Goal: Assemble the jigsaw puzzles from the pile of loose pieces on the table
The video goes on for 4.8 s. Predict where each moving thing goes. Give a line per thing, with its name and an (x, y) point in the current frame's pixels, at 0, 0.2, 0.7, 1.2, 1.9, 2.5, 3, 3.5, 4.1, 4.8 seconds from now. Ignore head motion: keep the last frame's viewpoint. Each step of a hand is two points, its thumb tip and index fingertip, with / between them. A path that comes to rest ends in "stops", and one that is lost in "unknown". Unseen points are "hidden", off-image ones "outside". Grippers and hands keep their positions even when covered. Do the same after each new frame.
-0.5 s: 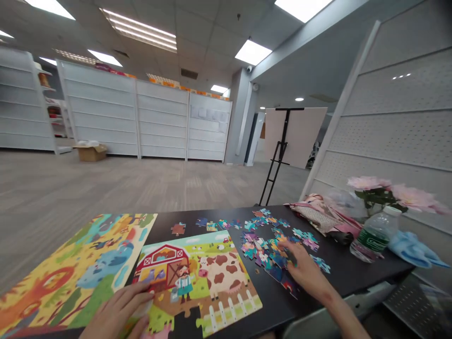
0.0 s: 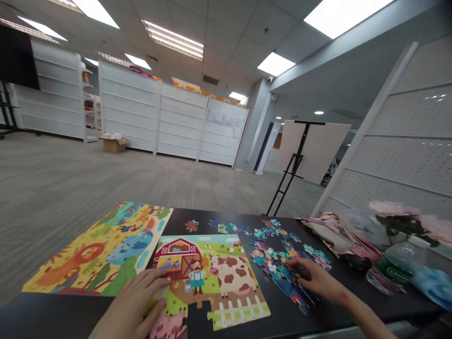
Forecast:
farm jigsaw puzzle: (203, 281) (203, 281) (203, 281) (203, 281) (203, 281) (203, 281) (207, 276) (205, 277) (207, 280) (198, 302)
brown and green path puzzle piece: (292, 264) (283, 266) (253, 275) (196, 318) (196, 321) (196, 321) (198, 312) (194, 314) (192, 322) (183, 323)
white fence puzzle piece: (242, 312) (242, 312) (242, 312) (242, 312) (242, 312) (238, 314) (234, 317) (233, 318) hidden hidden
left hand: (164, 300)/(171, 286) (163, 298)/(172, 286) (161, 298)/(172, 288) (161, 297)/(172, 285) (164, 294)/(171, 287) (160, 299)/(172, 289) (190, 285)/(187, 261) (186, 282)/(181, 261) (199, 258)/(197, 242) (203, 245)/(195, 232)

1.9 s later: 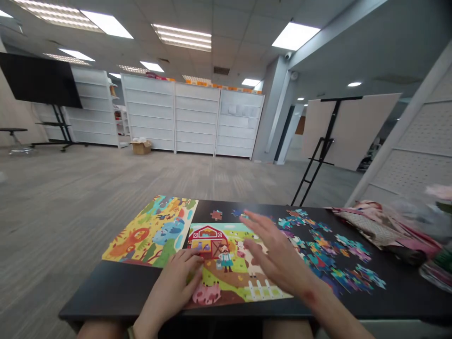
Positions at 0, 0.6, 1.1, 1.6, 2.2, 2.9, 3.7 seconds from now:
farm jigsaw puzzle: (232, 261) (232, 261) (236, 259) (233, 260) (236, 263) (229, 280) (232, 263)
brown and green path puzzle piece: (230, 295) (230, 295) (230, 288) (227, 289) (226, 295) (218, 295) (209, 296)
left hand: (200, 270)/(206, 265) (198, 273)/(207, 267) (221, 265)/(216, 246) (217, 263)/(211, 245) (227, 244)/(224, 229) (229, 232)/(221, 222) (223, 231)/(213, 221)
right hand: (245, 246)/(236, 223) (217, 258)/(219, 241) (260, 258)/(253, 246) (257, 264)/(257, 246) (232, 255)/(235, 236) outside/(239, 301) (266, 280)/(251, 261)

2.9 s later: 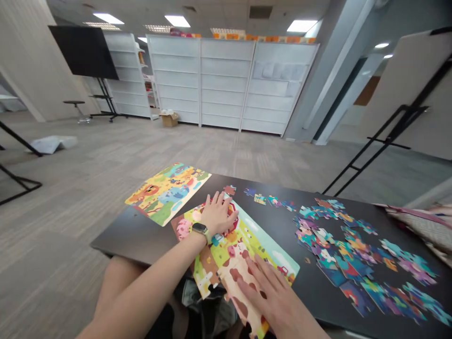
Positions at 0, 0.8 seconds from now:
farm jigsaw puzzle: (230, 254) (234, 240)
right hand: (254, 317)/(234, 276) (269, 266)/(256, 243)

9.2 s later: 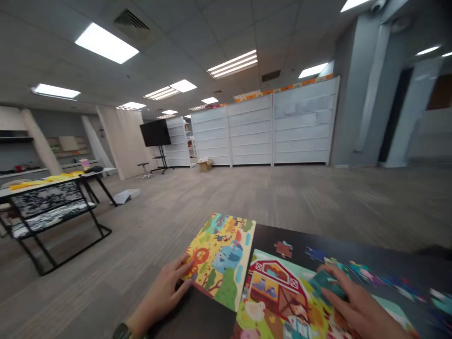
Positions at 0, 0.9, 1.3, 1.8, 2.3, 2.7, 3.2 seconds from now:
left hand: (189, 278)/(193, 260) outside stops
right hand: (322, 283)/(324, 275) outside outside outside outside outside outside

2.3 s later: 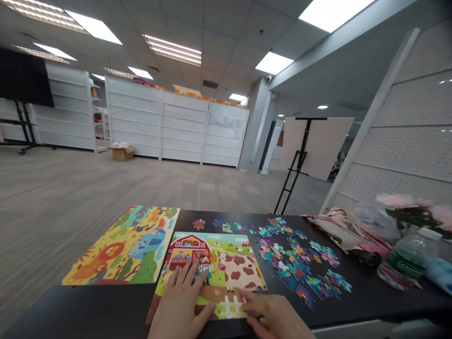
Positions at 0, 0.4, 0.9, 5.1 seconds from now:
farm jigsaw puzzle: (210, 271) (210, 271) (210, 271) (225, 256)
fence corner puzzle piece: hidden (269, 289) (260, 302) hidden
reddish puzzle piece: (199, 224) (199, 224) (199, 224) (232, 214)
left hand: (211, 304)/(210, 271) (212, 303)/(209, 272) (212, 304)/(209, 272) (228, 278)/(233, 267)
right hand: (253, 309)/(249, 312) (267, 275)/(264, 272) (275, 314)/(268, 319) (233, 220)/(230, 217)

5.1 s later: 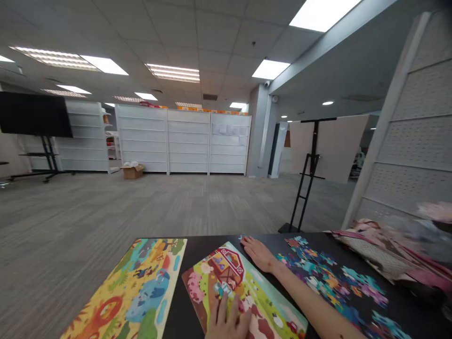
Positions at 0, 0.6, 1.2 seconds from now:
farm jigsaw puzzle: (240, 297) (223, 285) (205, 270)
reddish puzzle piece: (244, 240) (265, 249) (265, 249)
left hand: (246, 331)/(251, 313) (198, 309)/(201, 271) (179, 287)/(174, 262)
right hand: (245, 247)/(241, 242) (242, 297)/(234, 268) (212, 303)/(207, 277)

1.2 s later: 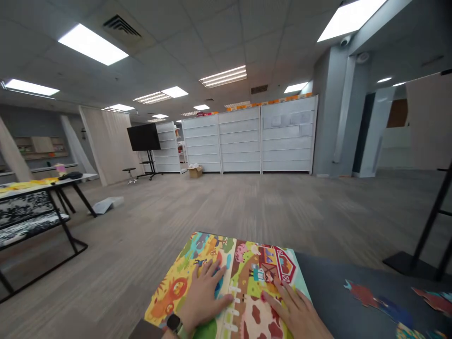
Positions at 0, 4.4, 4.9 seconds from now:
right hand: (274, 338)/(266, 299) outside unknown

